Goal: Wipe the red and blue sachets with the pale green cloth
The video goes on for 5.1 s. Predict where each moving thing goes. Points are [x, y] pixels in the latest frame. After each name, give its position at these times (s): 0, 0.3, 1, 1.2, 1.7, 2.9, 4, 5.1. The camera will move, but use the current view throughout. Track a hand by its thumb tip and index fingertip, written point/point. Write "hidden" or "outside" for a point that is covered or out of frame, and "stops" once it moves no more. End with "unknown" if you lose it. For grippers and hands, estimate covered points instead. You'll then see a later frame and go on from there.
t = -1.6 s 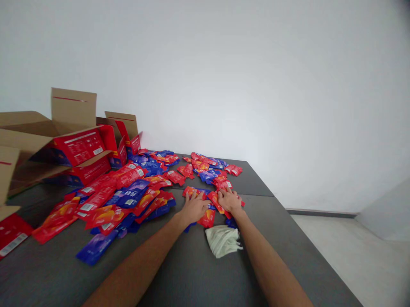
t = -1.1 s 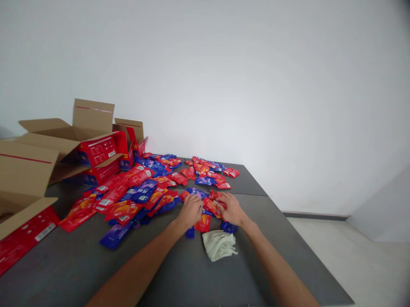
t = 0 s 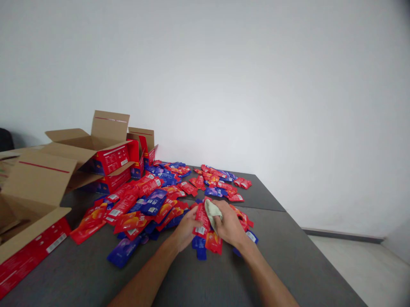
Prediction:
pale green cloth: [212, 211] [203, 216] [209, 219] [199, 233] [205, 221] [206, 221] [213, 215] [211, 214]
red sachet: [202, 222] [196, 224] [199, 222] [196, 211] [193, 211] [172, 195] [151, 201] [151, 201]
blue sachet: [200, 246] [200, 246] [200, 246] [200, 246] [200, 246] [200, 246] [199, 235] [201, 224]
left hand: [206, 223]/[208, 207] [198, 229]/[204, 204] [194, 234]/[206, 205] [191, 226]/[201, 202] [195, 210]/[194, 199] [176, 196]/[175, 188] [193, 243]/[202, 227] [198, 235]/[210, 209]
right hand: [217, 218]/[209, 203] [201, 224]/[199, 204] [212, 227]/[203, 209] [204, 238]/[191, 222] [206, 227]/[202, 210] [214, 229]/[202, 214] [217, 221]/[212, 209] [218, 223]/[211, 205]

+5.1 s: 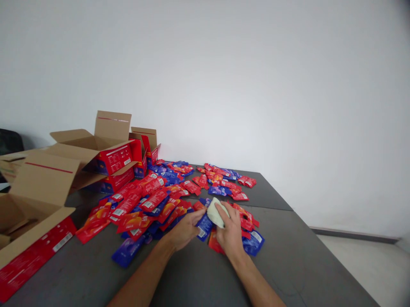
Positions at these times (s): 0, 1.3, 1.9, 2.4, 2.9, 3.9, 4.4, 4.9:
pale green cloth: [215, 213] [204, 225] [203, 228] [214, 216] [219, 213] [223, 210] [204, 226] [207, 223]
blue sachet: [205, 225] [195, 218] [195, 219] [160, 195] [166, 212] stops
red sachet: [199, 207] [199, 207] [199, 207] [199, 207] [208, 218] [208, 220] [198, 207] [203, 231]
left hand: [202, 236]/[214, 209] [196, 205]/[203, 208] [199, 206]/[202, 204] [167, 194]/[166, 191] [199, 223]/[212, 210] [205, 220]/[209, 217] [196, 200]/[197, 198] [200, 201]/[212, 205]
right hand: [222, 223]/[214, 205] [213, 234]/[201, 215] [212, 240]/[197, 221] [222, 226]/[213, 210] [225, 221]/[219, 207] [227, 218]/[222, 203] [212, 237]/[200, 219] [214, 234]/[202, 217]

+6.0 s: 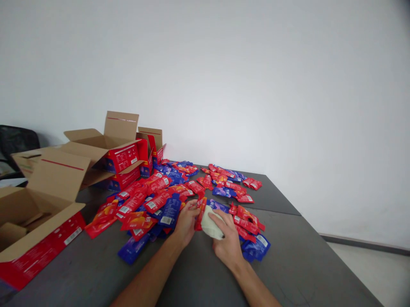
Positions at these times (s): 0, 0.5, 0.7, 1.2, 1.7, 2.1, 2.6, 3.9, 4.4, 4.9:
pale green cloth: [211, 223] [216, 220] [214, 222] [217, 219] [213, 223] [214, 222] [226, 214] [212, 222] [204, 233] [208, 228]
blue sachet: [170, 212] [170, 212] [170, 212] [167, 217] [164, 220] [167, 211] [170, 201] stops
red sachet: [201, 213] [207, 231] [206, 230] [177, 192] [174, 192] [174, 192] [174, 192] hidden hidden hidden
blue sachet: [218, 206] [218, 206] [218, 206] [218, 206] [218, 206] [218, 206] [218, 206] [205, 233] [203, 208] hidden
left hand: [203, 210]/[199, 201] [208, 209]/[216, 209] [208, 208]/[214, 210] [181, 197]/[184, 186] [195, 217]/[195, 204] [194, 214]/[192, 200] [198, 211]/[201, 199] [206, 205]/[212, 204] [197, 206]/[196, 195] unknown
right hand: [218, 232]/[209, 215] [223, 230]/[212, 211] [222, 233]/[210, 213] [226, 232]/[215, 212] [223, 235]/[211, 216] [224, 236]/[211, 216] [231, 221]/[226, 207] [221, 234]/[209, 215] [215, 243]/[200, 224] [214, 237]/[204, 219]

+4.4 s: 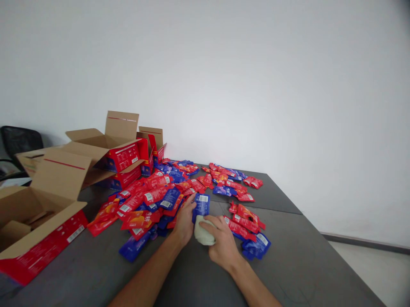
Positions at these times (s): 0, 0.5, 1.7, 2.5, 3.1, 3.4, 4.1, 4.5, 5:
pale green cloth: [204, 231] [208, 226] [227, 212] [230, 215] [210, 225] [218, 216] [212, 223] [208, 227] [219, 216]
blue sachet: [202, 207] hidden [171, 193] [166, 203] stops
red sachet: [219, 243] [219, 243] [219, 243] [222, 242] [211, 205] [212, 224] [205, 206] [206, 205] [211, 227]
right hand: [214, 241]/[199, 223] [214, 235]/[204, 217] [235, 222]/[226, 207] [238, 222]/[231, 209] [219, 235]/[206, 216] [225, 227]/[215, 209] [219, 234]/[208, 215] [214, 235]/[204, 218] [226, 229]/[217, 208]

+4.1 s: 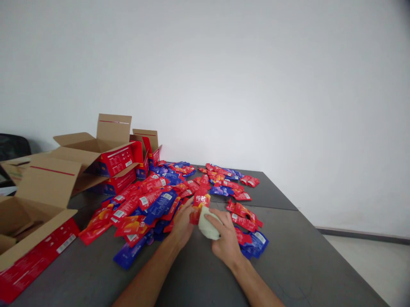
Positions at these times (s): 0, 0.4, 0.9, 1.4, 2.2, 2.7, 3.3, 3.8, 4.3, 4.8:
pale green cloth: [209, 224] [204, 228] [216, 216] [208, 224] [221, 213] [235, 208] [227, 209] [218, 214] [207, 226] [212, 219]
red sachet: [200, 207] [201, 206] [206, 228] [195, 204] [161, 196] [160, 201] stops
red sachet: [242, 237] [242, 237] [242, 237] [242, 237] [242, 237] [241, 239] [212, 210] [210, 223] [209, 207] [201, 212]
left hand: [198, 209]/[198, 196] [200, 206]/[205, 204] [208, 211]/[214, 213] [196, 207]/[198, 198] [180, 202]/[181, 198] [228, 244]/[235, 231] [208, 213]/[210, 211] [206, 238]/[214, 206] [203, 221]/[208, 201] [202, 210]/[202, 201]
right hand: [216, 234]/[204, 216] [211, 236]/[200, 219] [223, 229]/[213, 208] [217, 236]/[203, 216] [228, 221]/[219, 208] [239, 214]/[234, 203] [233, 216]/[226, 201] [226, 225]/[216, 207] [215, 237]/[201, 219] [217, 226]/[210, 211]

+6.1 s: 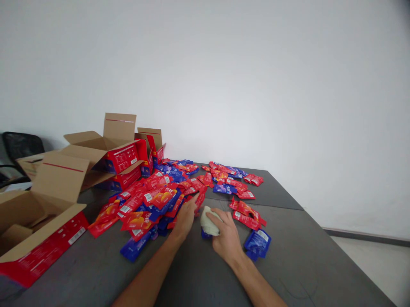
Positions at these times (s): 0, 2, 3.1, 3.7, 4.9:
pale green cloth: [209, 222] [203, 231] [216, 215] [209, 220] [208, 225]
red sachet: [199, 200] [163, 197] stops
blue sachet: [207, 234] [204, 209] [200, 213] [202, 213] [198, 203]
left hand: [197, 203]/[200, 194] [202, 205]/[206, 203] [199, 210]/[200, 202] [201, 201]/[209, 204] [196, 204]/[200, 197]
right hand: [219, 233]/[206, 214] [212, 242]/[197, 225] [222, 224]/[214, 207] [214, 227]/[207, 211] [216, 235]/[203, 218]

